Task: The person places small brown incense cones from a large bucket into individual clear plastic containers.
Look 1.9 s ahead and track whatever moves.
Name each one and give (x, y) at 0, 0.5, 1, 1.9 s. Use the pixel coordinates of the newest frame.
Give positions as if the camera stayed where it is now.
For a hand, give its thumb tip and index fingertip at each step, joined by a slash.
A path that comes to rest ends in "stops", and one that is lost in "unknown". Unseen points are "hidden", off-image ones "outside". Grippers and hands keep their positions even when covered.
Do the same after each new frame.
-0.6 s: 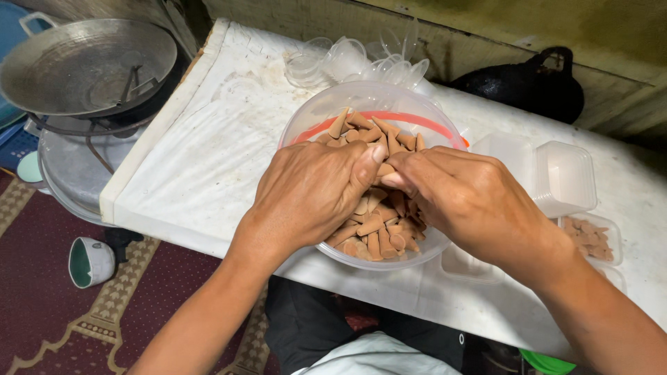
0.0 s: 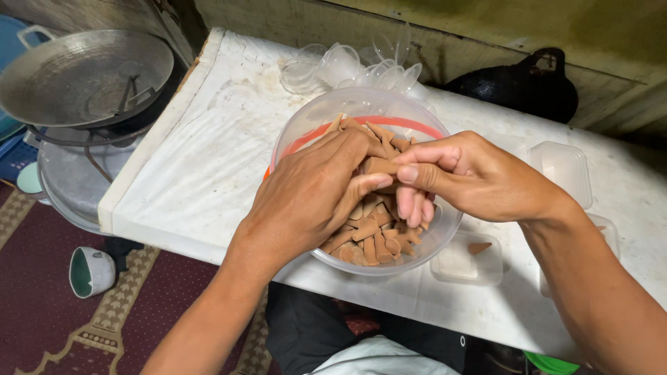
brown incense cone: (382, 167) (396, 183) (562, 254) hidden
handful of brown incense cones: (354, 175) (367, 184) hidden hidden
left hand: (383, 174)/(357, 176) (400, 200)/(408, 169) (555, 269)/(532, 258) (494, 250)/(497, 248)
right hand: (396, 173)/(387, 203) (416, 189)/(399, 180) (575, 260)/(580, 243) (503, 267)/(515, 242)

